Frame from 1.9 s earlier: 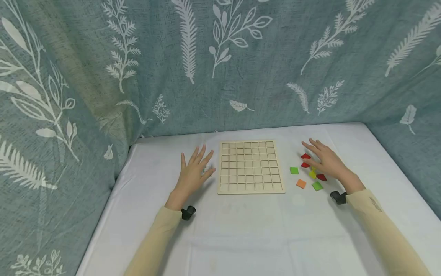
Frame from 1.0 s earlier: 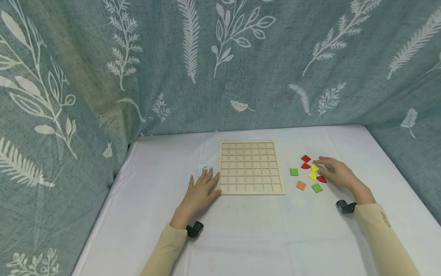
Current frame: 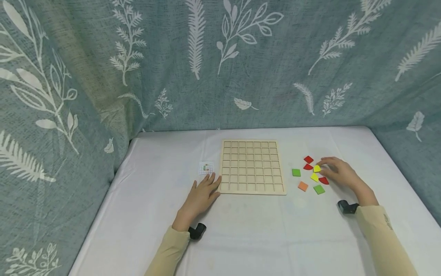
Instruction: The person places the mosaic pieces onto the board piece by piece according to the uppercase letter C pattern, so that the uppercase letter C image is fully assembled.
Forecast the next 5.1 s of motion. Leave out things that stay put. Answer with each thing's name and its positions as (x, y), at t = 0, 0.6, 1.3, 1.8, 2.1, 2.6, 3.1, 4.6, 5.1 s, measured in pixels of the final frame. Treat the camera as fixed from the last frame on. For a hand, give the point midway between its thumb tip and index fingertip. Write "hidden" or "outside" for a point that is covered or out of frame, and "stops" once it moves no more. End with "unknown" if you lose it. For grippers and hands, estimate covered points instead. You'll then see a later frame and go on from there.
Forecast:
yellow quarter-circle tile: (317, 169) (310, 170) (287, 162) (270, 160) (261, 159) (250, 155) (242, 152) stops
right hand: (307, 168) (301, 169) (277, 162) (262, 159) (254, 158) (242, 154) (235, 152) (235, 154) (239, 154)

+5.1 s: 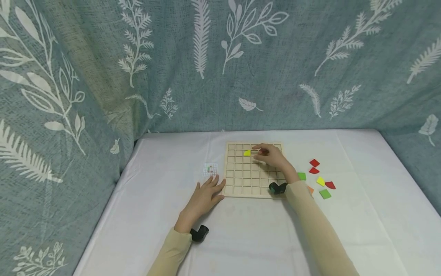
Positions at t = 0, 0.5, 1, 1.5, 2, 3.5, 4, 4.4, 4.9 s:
red square tile: (314, 163) (314, 163) (314, 163) (314, 163) (314, 163) (315, 150) (306, 146) (292, 146) (282, 149)
right hand: (244, 152) (252, 155) (269, 158) (286, 149) (300, 149) (303, 153) (294, 149) (281, 148) (271, 150)

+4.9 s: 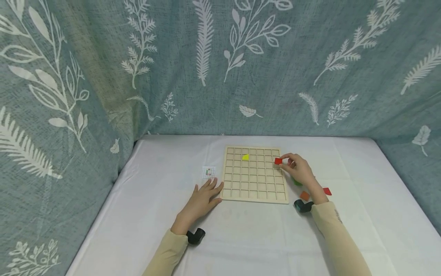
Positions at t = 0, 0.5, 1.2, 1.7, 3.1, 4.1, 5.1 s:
red square tile: (278, 161) (270, 157) (261, 156) (255, 156) stops
right hand: (270, 161) (262, 158) (252, 155) (246, 155) (247, 158) (260, 159) (282, 171)

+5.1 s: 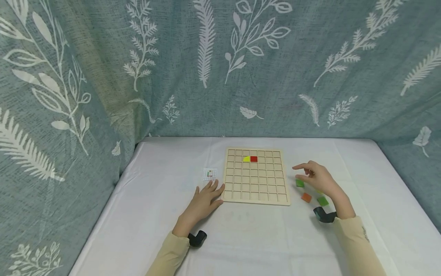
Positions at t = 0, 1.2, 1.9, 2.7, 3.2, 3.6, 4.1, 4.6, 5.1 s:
yellow quarter-circle tile: (319, 188) (319, 188) (319, 188) (318, 188) (317, 186) (315, 184) (306, 180) (290, 173) (278, 168)
right hand: (283, 172) (308, 185) (307, 187) (306, 187) (305, 185) (304, 184) (293, 180) (278, 172) (266, 167)

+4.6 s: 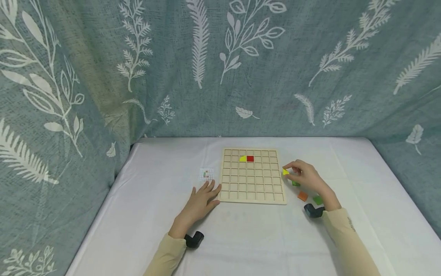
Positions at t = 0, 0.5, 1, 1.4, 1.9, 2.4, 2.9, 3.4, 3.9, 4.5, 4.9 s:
yellow quarter-circle tile: (285, 172) (274, 167) (265, 161) (260, 159) stops
right hand: (274, 172) (262, 167) (254, 161) (249, 159) (246, 159) (250, 158) (250, 159) (252, 159) (257, 158) (268, 163) (275, 168)

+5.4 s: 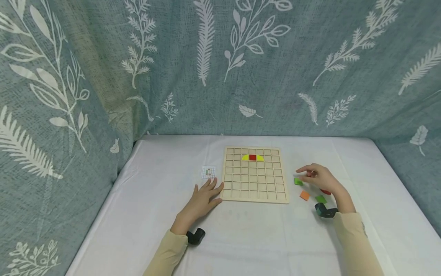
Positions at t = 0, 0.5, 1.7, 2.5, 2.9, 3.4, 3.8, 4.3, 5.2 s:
green square tile: (298, 181) (298, 181) (296, 177) (283, 171) (273, 168) (261, 164) (254, 164) (247, 163) (245, 164)
right hand: (287, 174) (291, 180) (288, 176) (276, 171) (265, 168) (254, 164) (246, 163) (240, 162) (238, 163)

